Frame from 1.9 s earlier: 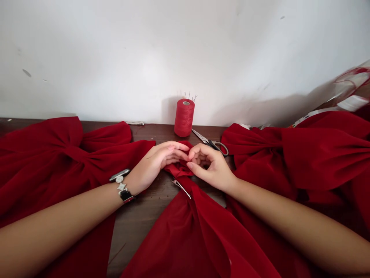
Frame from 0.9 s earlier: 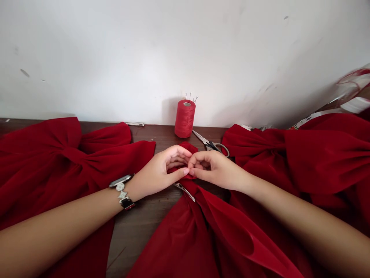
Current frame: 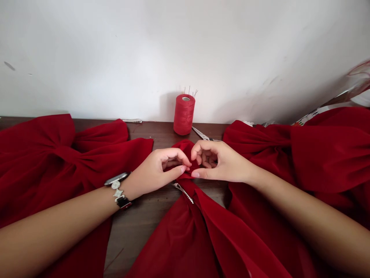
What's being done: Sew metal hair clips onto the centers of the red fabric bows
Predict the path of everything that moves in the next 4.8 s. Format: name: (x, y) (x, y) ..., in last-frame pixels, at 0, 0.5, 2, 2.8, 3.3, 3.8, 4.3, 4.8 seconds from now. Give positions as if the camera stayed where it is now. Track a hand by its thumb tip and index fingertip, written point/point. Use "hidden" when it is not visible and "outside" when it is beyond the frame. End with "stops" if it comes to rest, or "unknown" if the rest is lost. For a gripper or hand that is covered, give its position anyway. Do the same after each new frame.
left hand: (188, 169)/(190, 169) (191, 166)/(190, 169) (190, 166)/(188, 171) (189, 167)/(189, 171) (186, 161)/(189, 169) (185, 160)/(186, 167) (183, 164)/(181, 172) (187, 168)/(186, 175)
right hand: (191, 176)/(195, 164) (190, 161)/(193, 163) (188, 165)/(190, 162) (187, 166)/(190, 164) (188, 166)/(191, 165) (192, 169)/(193, 170) (190, 173)/(192, 173) (188, 174)/(191, 173)

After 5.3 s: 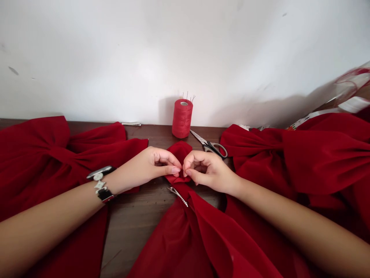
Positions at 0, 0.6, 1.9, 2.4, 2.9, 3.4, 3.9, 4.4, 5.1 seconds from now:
left hand: (183, 171)/(183, 172) (182, 173)/(181, 177) (182, 174)/(183, 177) (181, 176)/(183, 177) (181, 177)/(182, 179) (182, 178)/(181, 179) stops
right hand: (185, 174)/(187, 173) (180, 168)/(185, 170) (181, 176)/(183, 168) (181, 180)/(183, 170) (180, 180)/(183, 170) (180, 185)/(183, 171) (181, 181)/(182, 171) (181, 182)/(183, 171) (179, 176)/(174, 174)

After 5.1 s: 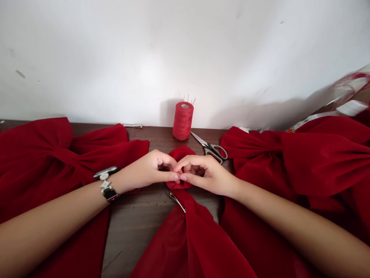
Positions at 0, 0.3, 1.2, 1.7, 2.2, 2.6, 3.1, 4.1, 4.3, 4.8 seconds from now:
left hand: (182, 177)/(180, 182) (183, 179)/(180, 184) (181, 176)/(178, 172) (184, 179)/(186, 176) (183, 180)/(184, 179) (181, 176)/(185, 175) (180, 174)/(185, 171) (186, 179)/(186, 181) stops
right hand: (180, 177)/(175, 176) (182, 173)/(186, 177) (185, 172)/(191, 176) (178, 174)/(180, 178) (179, 171)/(182, 175) (185, 170)/(187, 174) (186, 167)/(189, 172) (182, 170)/(184, 170) (184, 171)/(183, 170) (183, 176)/(185, 172)

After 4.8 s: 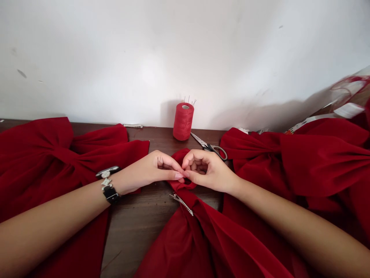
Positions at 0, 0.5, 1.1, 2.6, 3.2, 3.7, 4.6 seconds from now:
left hand: (184, 179)/(188, 181) (184, 178)/(187, 180) (183, 181)/(181, 176) (181, 185)/(176, 173) stops
right hand: (183, 176)/(185, 172) (182, 181)/(185, 171) (181, 185)/(185, 174) (182, 181)/(185, 184) (181, 180)/(184, 183) (181, 179)/(185, 180) (180, 189)/(175, 189)

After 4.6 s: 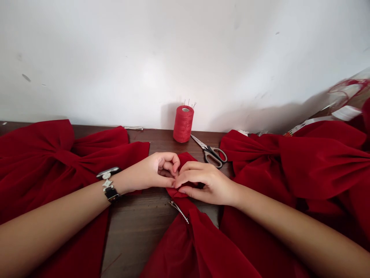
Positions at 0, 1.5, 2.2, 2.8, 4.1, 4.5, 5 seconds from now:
red fabric bow with metal hair clip: (193, 228) (195, 226) (194, 228) (195, 227) (204, 214) stops
left hand: (181, 187)/(174, 174) (185, 185)/(187, 184) (183, 186)/(179, 190) (181, 181)/(181, 186) (185, 163)/(181, 169) (180, 156)/(179, 164) (191, 176)/(187, 175)
right hand: (180, 192)/(175, 191) (182, 183)/(182, 188) (182, 185)/(181, 188) (187, 179)/(188, 183) (183, 171)/(188, 174) (183, 173)/(188, 174) (186, 170)/(189, 171)

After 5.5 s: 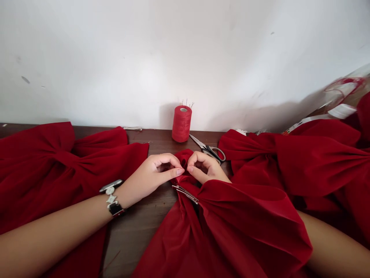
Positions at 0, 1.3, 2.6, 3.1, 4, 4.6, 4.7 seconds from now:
red fabric bow with metal hair clip: (201, 212) (198, 216) (196, 222) stops
left hand: (187, 170)/(183, 177) (186, 173)/(187, 173) (187, 185)/(187, 188) (187, 181)/(186, 187) (186, 181)/(183, 187) (183, 182)/(184, 183) (183, 181)/(184, 181)
right hand: (185, 168)/(191, 170) (190, 175)/(193, 179) (185, 181)/(186, 186) (183, 175)/(185, 175) (184, 179)/(190, 182) (184, 187)/(186, 187) (185, 176)/(187, 179)

